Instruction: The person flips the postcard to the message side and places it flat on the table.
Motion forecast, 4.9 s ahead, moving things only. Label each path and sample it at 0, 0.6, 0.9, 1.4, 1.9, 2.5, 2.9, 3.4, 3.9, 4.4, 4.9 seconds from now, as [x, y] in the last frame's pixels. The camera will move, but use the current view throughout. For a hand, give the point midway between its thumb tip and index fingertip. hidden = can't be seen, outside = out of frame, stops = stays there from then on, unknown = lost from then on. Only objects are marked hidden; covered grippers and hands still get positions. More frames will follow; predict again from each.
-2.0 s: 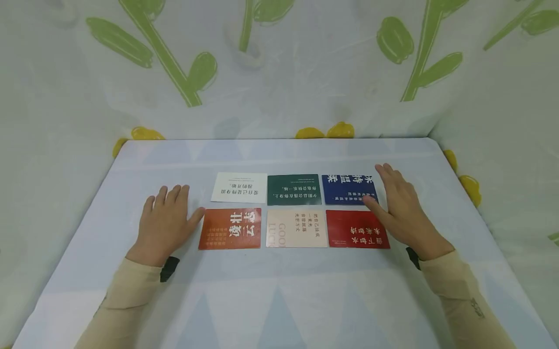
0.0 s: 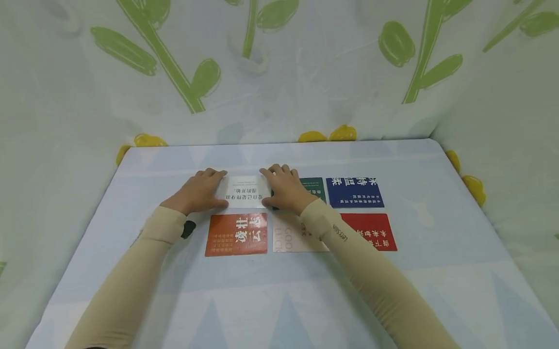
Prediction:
left hand: [223, 188] [216, 191] [213, 194] [209, 194] [209, 192] [205, 191] [216, 194] [216, 199] [218, 201] [217, 203] [200, 213]
right hand: [258, 186] [263, 179] [263, 187] [261, 192] [264, 183] [264, 187] [263, 191] [262, 197] [262, 200] [262, 199] [275, 194]

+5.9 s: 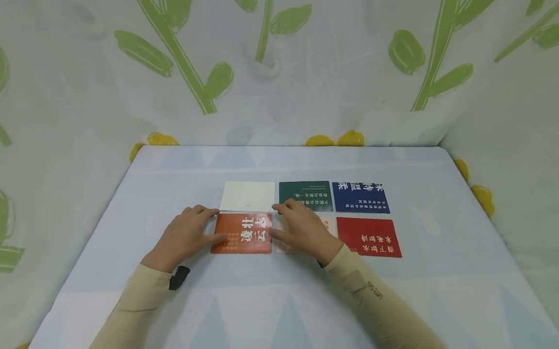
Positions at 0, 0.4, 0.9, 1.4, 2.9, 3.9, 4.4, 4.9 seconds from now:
orange postcard: [242, 234] [242, 233] [243, 232] [243, 232] [245, 223] [247, 219] stops
left hand: [218, 226] [220, 228] [220, 228] [220, 228] [213, 218] [217, 226] [217, 218] [216, 214]
right hand: [268, 222] [266, 227] [266, 229] [266, 228] [271, 221] [276, 220] [276, 216] [278, 215]

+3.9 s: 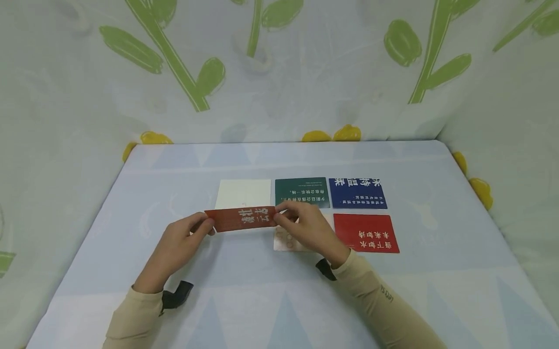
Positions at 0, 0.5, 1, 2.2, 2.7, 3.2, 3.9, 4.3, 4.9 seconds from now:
orange postcard: [241, 218] [243, 214] [244, 215] [242, 227] [239, 231] [239, 232] [223, 229] stops
left hand: [212, 226] [211, 218] [210, 214] [214, 230] [213, 234] [210, 233] [234, 227] [256, 227] [280, 227]
right hand: [271, 218] [272, 214] [274, 213] [265, 233] [262, 237] [260, 240] [285, 225] [319, 223] [339, 226]

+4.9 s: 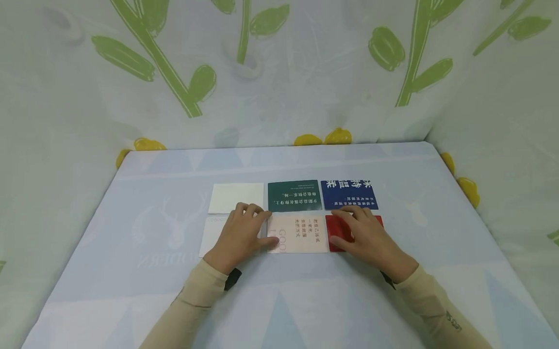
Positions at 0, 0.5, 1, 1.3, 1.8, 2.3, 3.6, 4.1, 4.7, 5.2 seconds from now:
pale pink Good Luck postcard: [298, 234] [298, 232] [297, 231] [297, 231] [297, 231] [299, 228] [302, 218] [297, 222] [296, 231] [296, 234]
right hand: [331, 227] [323, 230] [314, 225] [316, 224] [324, 231] [327, 230] [335, 214] [326, 226] [320, 239] [320, 241]

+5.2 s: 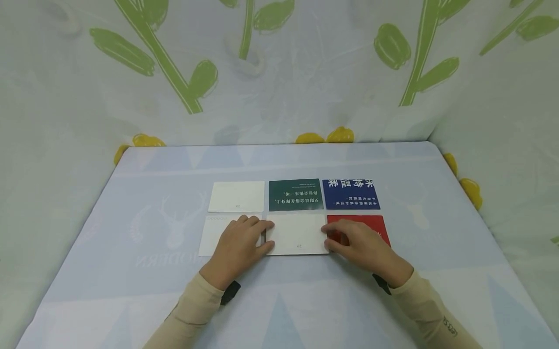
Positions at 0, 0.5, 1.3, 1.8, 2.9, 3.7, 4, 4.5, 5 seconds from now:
left hand: [270, 236] [269, 236] [269, 208] [276, 193] [276, 192] [275, 190] [275, 185] [273, 177] [271, 188]
right hand: [321, 241] [325, 237] [335, 217] [336, 197] [312, 189] stops

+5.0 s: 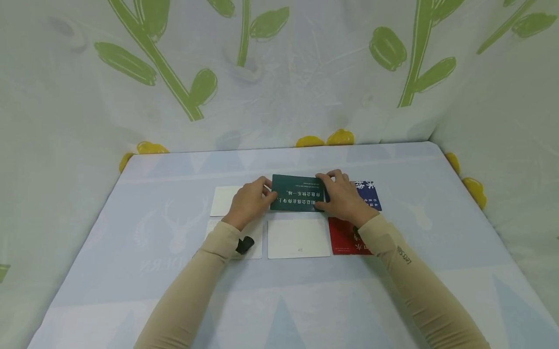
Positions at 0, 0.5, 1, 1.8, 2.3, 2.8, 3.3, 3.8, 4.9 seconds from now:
right hand: [315, 191] [318, 183] [324, 186] [322, 189] [325, 184] [323, 186] [321, 191] [319, 196] [317, 202]

